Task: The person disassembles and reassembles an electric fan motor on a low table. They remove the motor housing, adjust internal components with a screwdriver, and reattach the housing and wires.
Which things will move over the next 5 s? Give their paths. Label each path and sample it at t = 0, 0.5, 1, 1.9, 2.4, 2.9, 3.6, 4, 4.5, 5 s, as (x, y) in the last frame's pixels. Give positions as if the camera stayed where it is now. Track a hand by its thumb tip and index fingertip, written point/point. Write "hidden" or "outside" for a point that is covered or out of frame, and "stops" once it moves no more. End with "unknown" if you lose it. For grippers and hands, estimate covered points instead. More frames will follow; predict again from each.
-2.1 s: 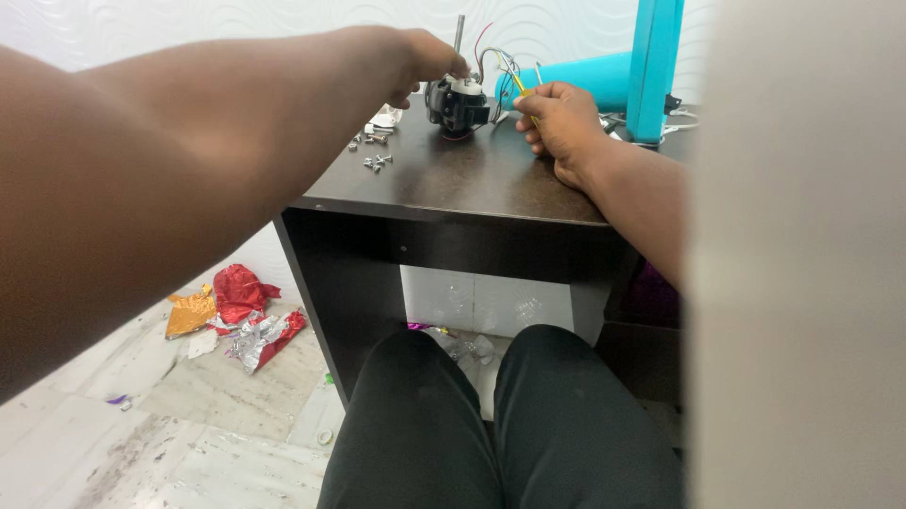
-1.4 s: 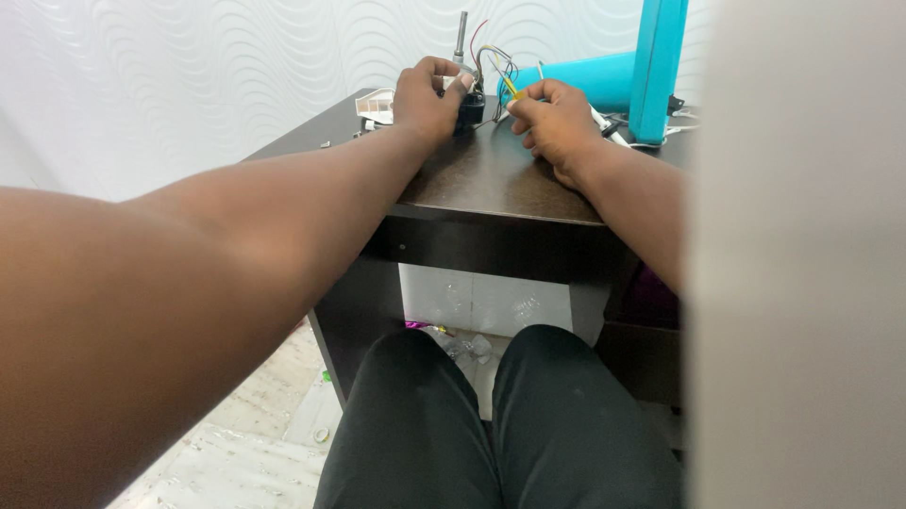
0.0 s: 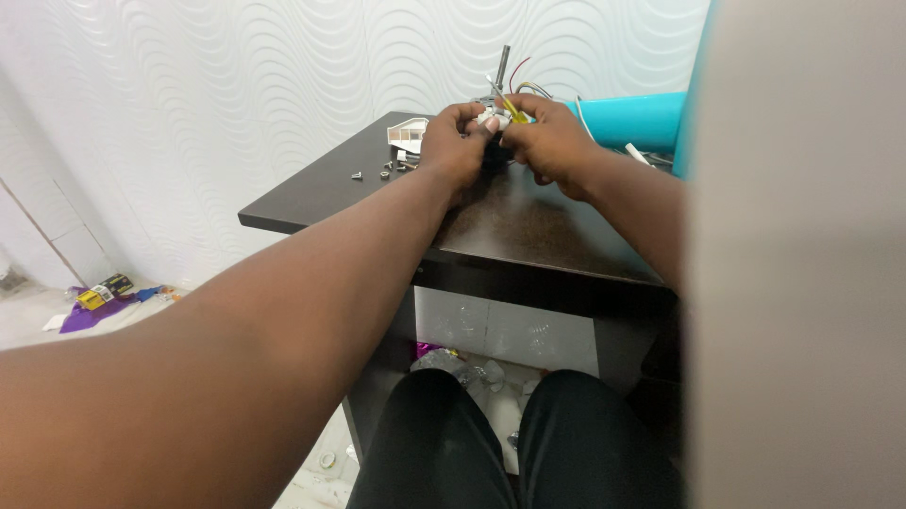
yellow screwdriver: (512, 110) (510, 111) (516, 93) (517, 85) (513, 88) (510, 89) (515, 91) (513, 94) (529, 111) (532, 115)
left hand: (495, 123)/(481, 110) (493, 124)/(482, 114) (491, 124)/(484, 114) (490, 126)/(484, 116) (490, 125)/(483, 114) (489, 125)/(484, 115) (490, 121)/(486, 113) (490, 122)/(486, 113) (494, 122)/(486, 110) (504, 143)/(492, 124)
right hand: (503, 136)/(492, 108) (502, 140)/(493, 115) (494, 116)/(496, 116) (494, 109)/(499, 111) (493, 114)/(498, 114) (497, 114)/(493, 113) (488, 113)/(502, 115) (501, 121)/(500, 113) (535, 111)/(537, 106) (532, 123)/(545, 104)

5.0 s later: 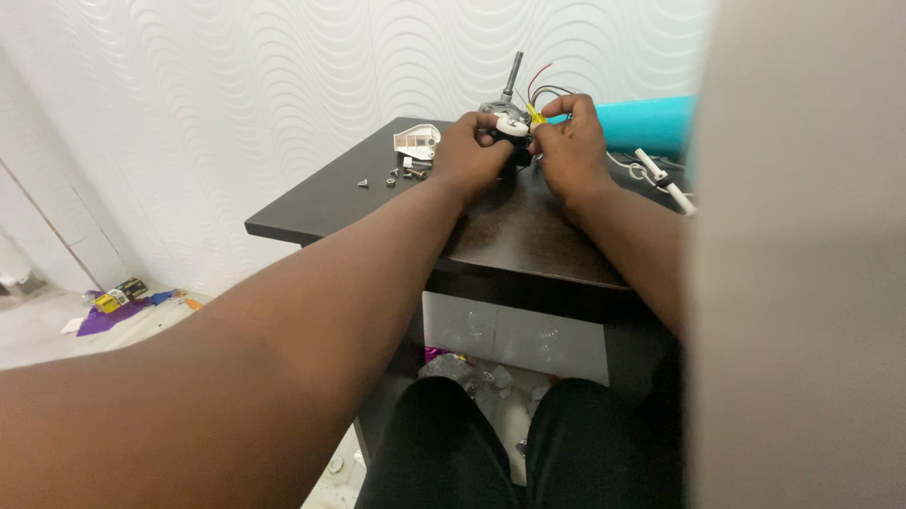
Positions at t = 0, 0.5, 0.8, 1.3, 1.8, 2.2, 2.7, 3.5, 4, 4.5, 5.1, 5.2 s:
yellow screwdriver: (537, 119) (539, 116) (556, 66) (534, 55) (526, 51) (526, 51) (526, 47) (525, 48) (524, 50) (518, 53) stops
left hand: (509, 147)/(496, 129) (519, 153)/(478, 118) (519, 153)/(480, 121) (515, 149)/(489, 123) stops
right hand: (537, 127)/(550, 107) (523, 118)/(526, 99) (537, 59)/(546, 69) (532, 41)/(546, 37) (521, 39)/(532, 33) (523, 43)/(534, 41) (519, 39)/(540, 35) (516, 40)/(535, 47) (511, 43)/(541, 58) (517, 27)/(542, 27) (513, 23)/(525, 29) (514, 29)/(540, 40)

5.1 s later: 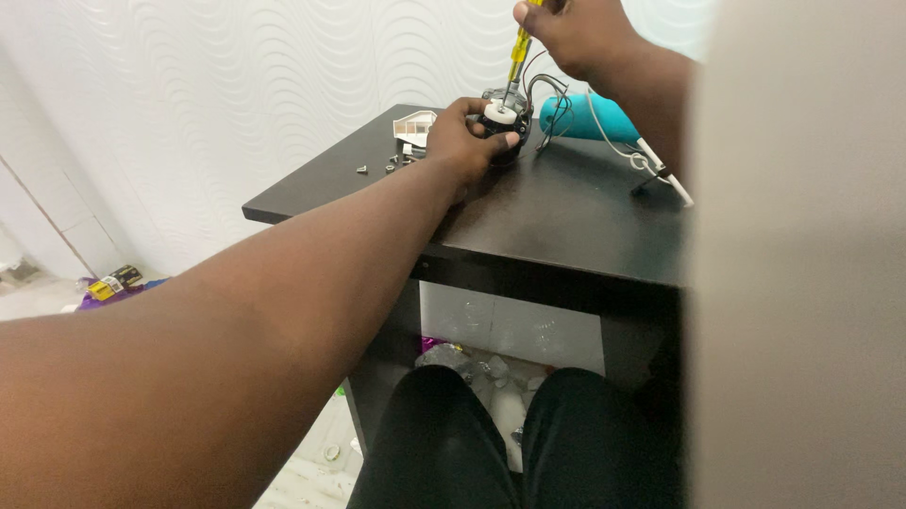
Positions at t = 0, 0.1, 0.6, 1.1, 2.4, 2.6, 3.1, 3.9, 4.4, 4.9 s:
yellow screwdriver: (521, 45) (523, 46) (522, 43) (522, 44) (519, 47) (515, 47) (520, 32) (538, 46) (571, 124) (567, 134)
left hand: (515, 144)/(492, 116) (515, 144)/(492, 114) (512, 144)/(489, 115) (510, 142)/(486, 114) (509, 144)/(488, 113) (510, 144)/(488, 112) (511, 144)/(490, 114) (519, 158)/(498, 122) (511, 141)/(472, 112) (508, 144)/(473, 116)
right hand: (520, 12)/(532, 19) (520, 18)/(547, 31) outside/(526, 7) (525, 9)/(513, 13) (522, 17)/(518, 13) (512, 21)/(524, 16) (511, 48)/(511, 1) (517, 50)/(539, 14) (564, 112)/(582, 82) (557, 119)/(578, 100)

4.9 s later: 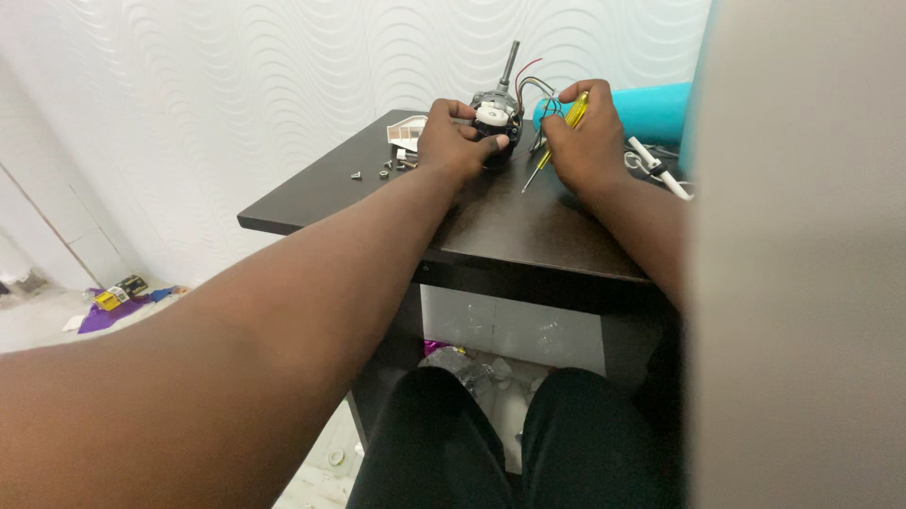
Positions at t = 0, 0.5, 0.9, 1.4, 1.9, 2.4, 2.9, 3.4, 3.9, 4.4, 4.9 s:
metal fan motor with black gearbox: (495, 119) (492, 117) (493, 116) (493, 114) (498, 119) (504, 119) (509, 113) (511, 127) (516, 130) (515, 118) (506, 110)
yellow screwdriver: (561, 133) (560, 131) (559, 134) (559, 136) (558, 138) (556, 141) (555, 145) (573, 142) (574, 142) (569, 147) (565, 163)
left hand: (503, 144)/(467, 118) (516, 130)/(455, 129) (518, 130)/(469, 154) (509, 118)/(468, 149) (512, 147)/(479, 142) (516, 152)/(483, 142) (514, 145)/(513, 137) (515, 153)/(461, 108) (515, 166)/(467, 93) (515, 150)/(486, 79) (507, 143)/(471, 74)
right hand: (550, 118)/(570, 99) (548, 115)/(570, 98) (550, 117)/(569, 99) (551, 121)/(568, 102) (551, 125)/(568, 104) (544, 123)/(569, 109) (518, 140)/(569, 118) (551, 122)/(582, 108) (554, 119)/(584, 109) (553, 117)/(576, 109) (576, 121)/(586, 123)

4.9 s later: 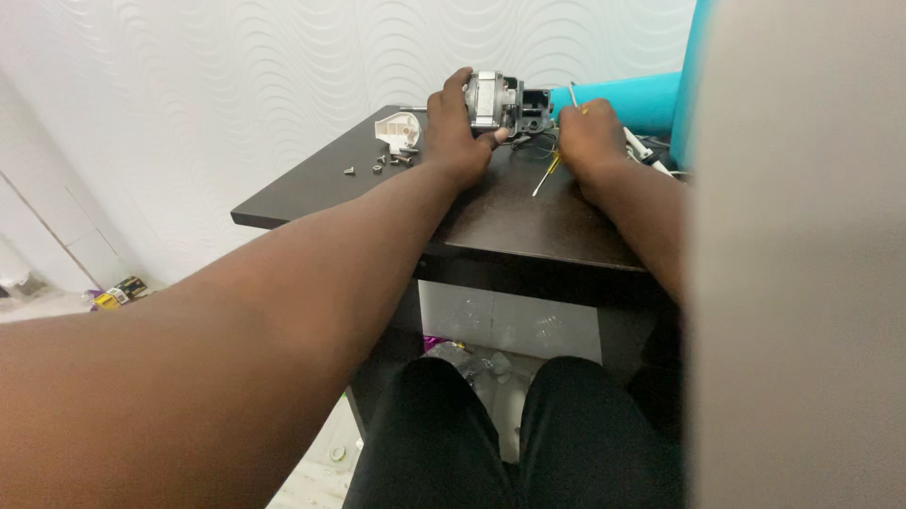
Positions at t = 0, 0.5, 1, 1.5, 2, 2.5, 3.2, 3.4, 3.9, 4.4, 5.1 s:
yellow screwdriver: (559, 156) (556, 183) (557, 185) (559, 176) stops
black gearbox cover with white knob shaft: (647, 157) (647, 157) (647, 157) (637, 155) (629, 154) (622, 153) (557, 104) (547, 93) (568, 103) (560, 110) (550, 111)
right hand: (570, 113)/(581, 116) (547, 159)/(556, 152) (549, 151)/(555, 148) (602, 120)/(609, 108) (614, 138)/(632, 118) (615, 169)/(628, 126) (554, 108)/(565, 91) (539, 90)/(545, 87) (561, 94)/(557, 103) (560, 103)/(552, 108) (558, 105)/(553, 106)

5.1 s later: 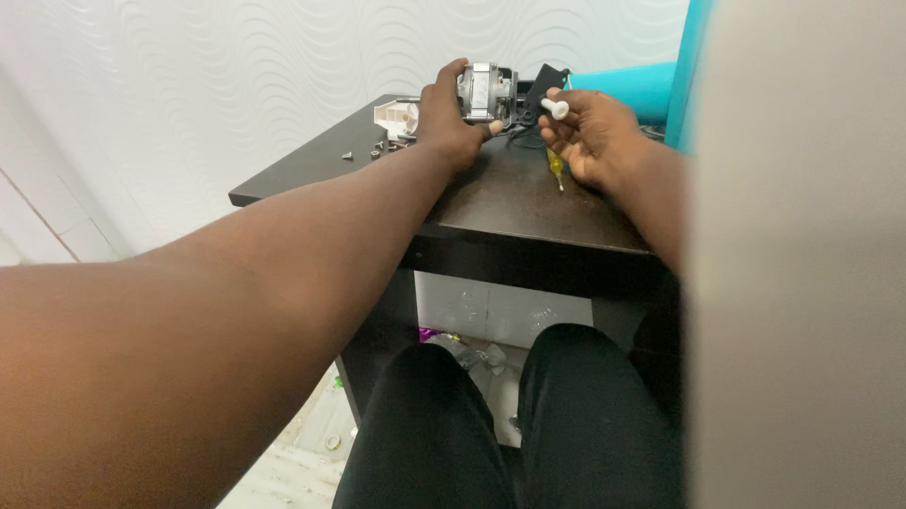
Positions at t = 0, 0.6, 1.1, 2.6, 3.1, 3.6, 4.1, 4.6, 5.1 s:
black gearbox cover with white knob shaft: (545, 93) (546, 85) (552, 90) (544, 92) (550, 87) (534, 89) (525, 75) (530, 80) (563, 75)
right hand: (553, 93)/(549, 95) (560, 87)/(560, 89) (561, 83)/(555, 68) (555, 93)/(573, 77) (565, 101)/(574, 64) (553, 78)/(539, 85) (519, 94)/(554, 40) (526, 100)/(537, 67) (570, 69)/(584, 71)

